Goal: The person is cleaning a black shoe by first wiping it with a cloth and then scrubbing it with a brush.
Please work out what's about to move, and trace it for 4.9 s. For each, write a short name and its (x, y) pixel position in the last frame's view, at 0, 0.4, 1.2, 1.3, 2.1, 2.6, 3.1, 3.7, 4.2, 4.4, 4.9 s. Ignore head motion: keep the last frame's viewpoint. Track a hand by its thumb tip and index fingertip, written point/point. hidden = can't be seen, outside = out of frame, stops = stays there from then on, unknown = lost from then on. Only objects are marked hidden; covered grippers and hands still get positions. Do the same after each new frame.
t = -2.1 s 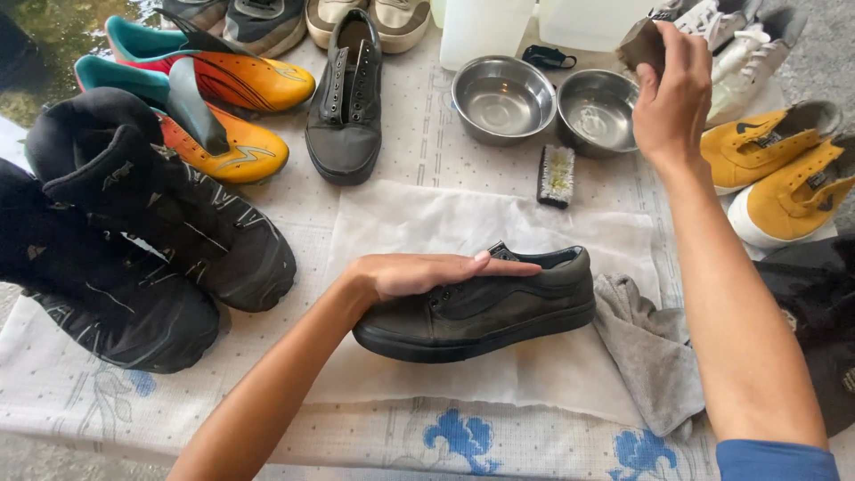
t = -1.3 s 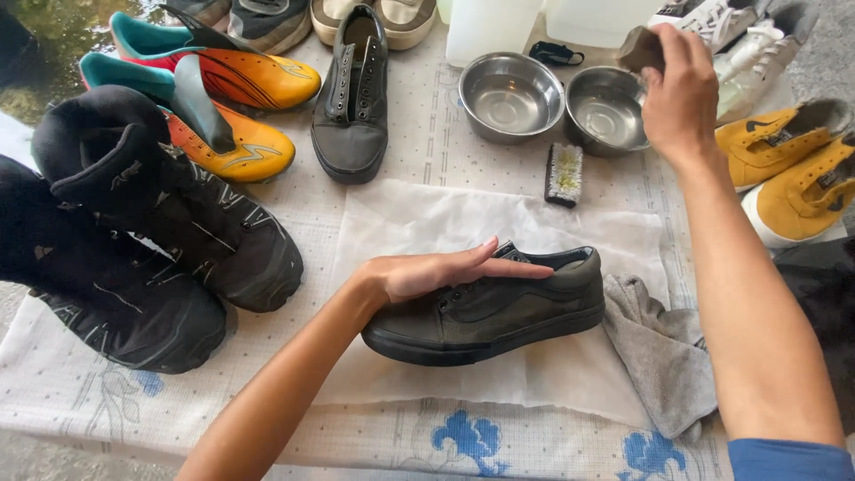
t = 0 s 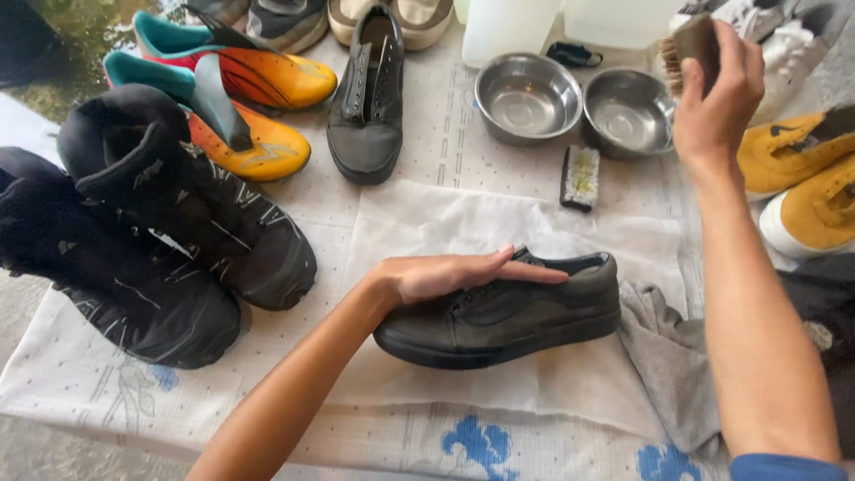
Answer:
black low-top sneaker: (497, 318) (497, 314) (496, 322) (498, 310) (494, 315) (495, 307) (486, 299) (499, 308) (501, 306) (501, 308) (494, 306)
wooden scrub brush: (689, 53) (683, 52) (796, 6) (675, 56) (675, 61) (668, 57) (607, 284) (717, 274) (681, 290) (695, 294) (599, 318)
left hand: (515, 239)/(565, 274) (517, 240)/(565, 275) (515, 240)/(566, 276) (516, 240)/(566, 277) (515, 243)/(565, 280) (512, 238)/(562, 271) (509, 226)/(559, 242) (504, 362)/(558, 254) stops
right hand: (680, 69)/(692, 29) (686, 62)/(698, 21) (764, 11)/outside (689, 51)/(696, 16) (680, 77)/(685, 44) (675, 72)/(685, 27) (633, 301)/(621, 272) (730, 295)/(764, 268) (758, 313)/(710, 277) (754, 311)/(698, 275) (560, 349)/(621, 291)

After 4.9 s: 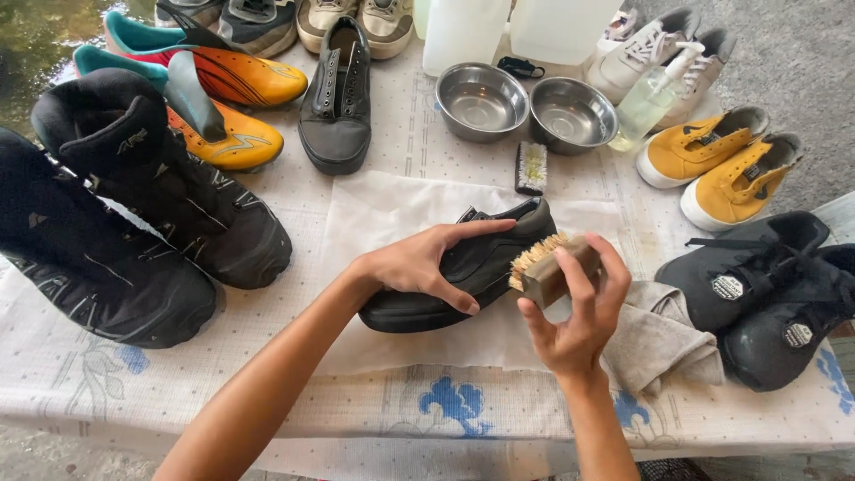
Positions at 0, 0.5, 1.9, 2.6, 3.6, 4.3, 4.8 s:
wooden scrub brush: (553, 270) (525, 272) (572, 248) (583, 248) (555, 253) (519, 265) (532, 272)
right hand: (523, 300)/(569, 245) (499, 298)/(528, 248) (534, 268)/(569, 234) (544, 264)/(581, 234) (506, 278)/(541, 238) (489, 288)/(521, 245) (513, 290)/(542, 250)

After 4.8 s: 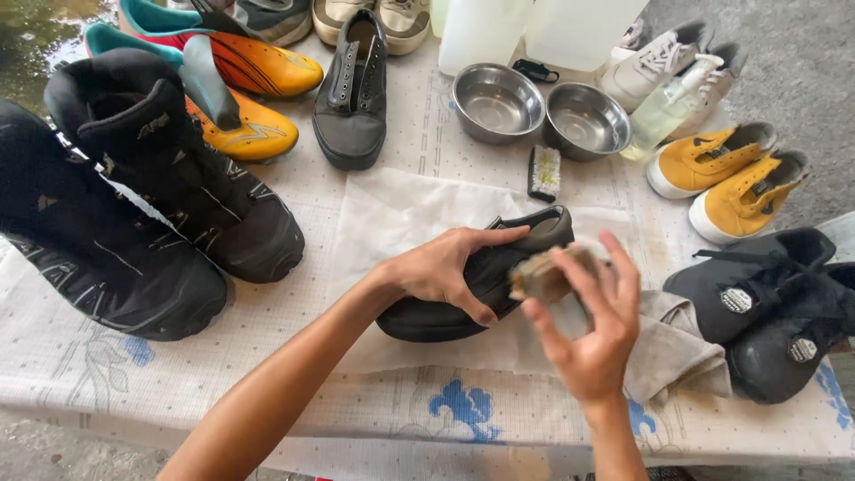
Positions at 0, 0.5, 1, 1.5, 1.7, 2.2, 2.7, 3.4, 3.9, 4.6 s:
wooden scrub brush: (552, 273) (574, 256) (551, 264) (532, 269) (546, 272) (565, 267) (567, 264) (537, 270) (490, 286) (493, 299)
left hand: (493, 319)/(527, 222) (491, 317)/(527, 219) (491, 317)/(526, 219) (489, 315)/(526, 215) (490, 315)/(526, 216) (491, 314)/(527, 214) (496, 305)/(529, 216) (490, 217)/(532, 219) (486, 210)/(534, 218) (484, 212)/(532, 218)
right hand: (531, 290)/(563, 251) (533, 280)/(565, 242) (515, 291)/(549, 249) (508, 297)/(539, 254) (526, 294)/(559, 247) (535, 284)/(564, 242) (527, 293)/(558, 249) (497, 294)/(528, 250) (460, 311)/(494, 266) (467, 323)/(494, 278)

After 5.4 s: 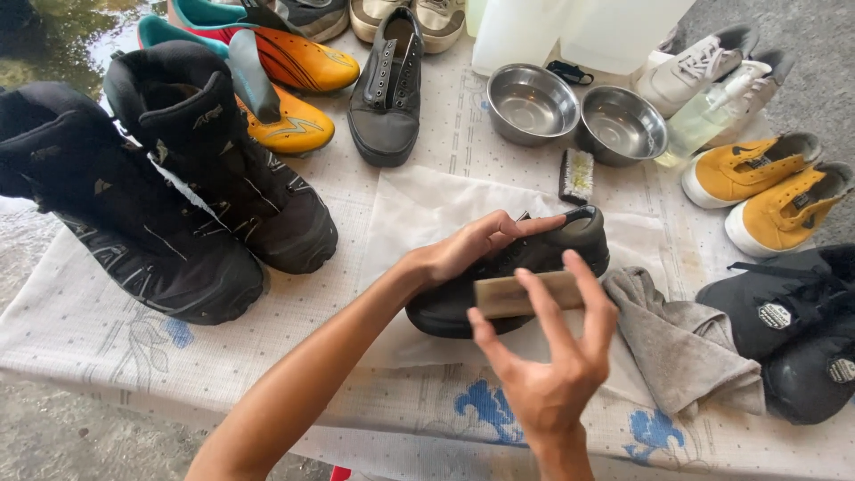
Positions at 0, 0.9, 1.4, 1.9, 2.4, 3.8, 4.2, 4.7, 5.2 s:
black low-top sneaker: (505, 273) (508, 279) (508, 279) (508, 275) (507, 277) (512, 280) (512, 278) (515, 282) (518, 286)
wooden scrub brush: (529, 294) (535, 303) (561, 307) (519, 295) (512, 308) (539, 310) (532, 305) (540, 314) (589, 319)
left hand: (516, 228)/(567, 224) (534, 262)/(562, 201) (530, 253)/(557, 211) (530, 250)/(556, 215) (531, 250)/(558, 214) (532, 252)/(560, 224) (532, 252)/(560, 225) (534, 255)/(562, 227) (541, 254)/(570, 206)
right hand: (485, 301)/(526, 274) (489, 307)/(532, 283) (505, 302)/(550, 286) (491, 319)/(522, 280) (478, 342)/(513, 297) (488, 295)/(534, 291) (484, 297)/(527, 285) (490, 304)/(522, 292) (531, 307)/(567, 297)

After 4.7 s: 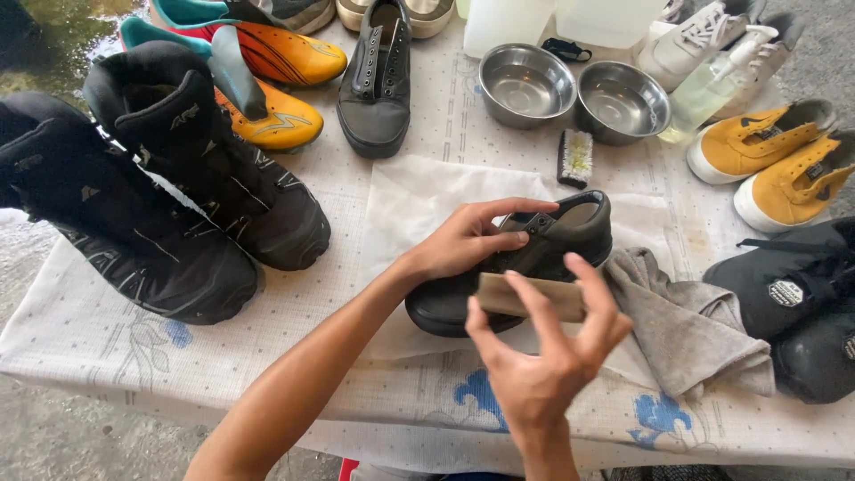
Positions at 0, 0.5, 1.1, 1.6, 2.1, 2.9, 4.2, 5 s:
wooden scrub brush: (532, 297) (583, 300) (524, 295) (593, 301) (539, 290) (578, 272) (583, 229) (621, 211)
left hand: (527, 237)/(555, 207) (534, 236)/(562, 184) (531, 235)/(560, 191) (528, 232)/(560, 194) (531, 232)/(560, 195) (533, 226)/(555, 207) (517, 209)/(540, 186) (512, 210)/(540, 179)
right hand: (481, 289)/(513, 275) (523, 290)/(559, 279) (478, 292)/(516, 278) (528, 293)/(577, 283) (507, 305)/(546, 273) (554, 302)/(583, 257) (555, 248)/(600, 210) (578, 226)/(620, 196)

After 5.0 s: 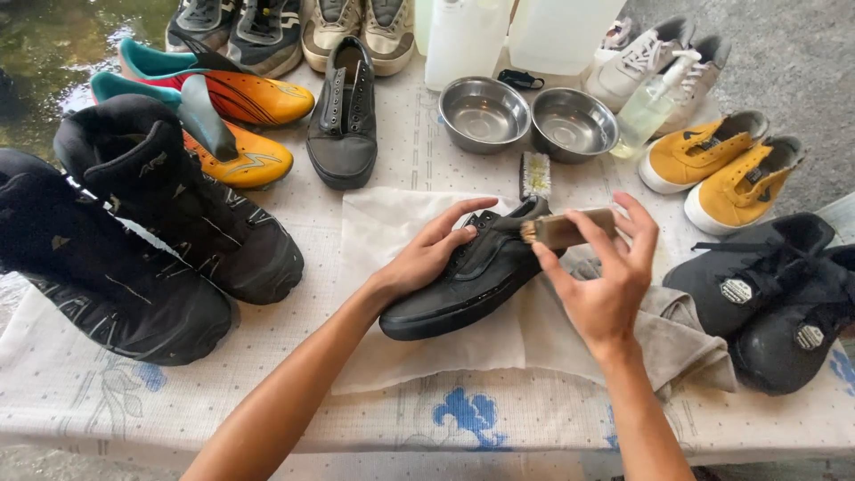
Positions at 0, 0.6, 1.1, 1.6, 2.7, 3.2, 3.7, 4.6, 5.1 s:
wooden scrub brush: (569, 228) (553, 243) (601, 226) (574, 240) (577, 247) (571, 247) (571, 241) (486, 289) (486, 285)
right hand: (533, 245)/(566, 215) (527, 258)/(552, 223) (572, 240)/(601, 208) (542, 263)/(567, 231) (533, 269)/(563, 236) (531, 268)/(555, 238) (532, 264)/(556, 232) (457, 324)/(473, 278) (455, 315)/(476, 271)

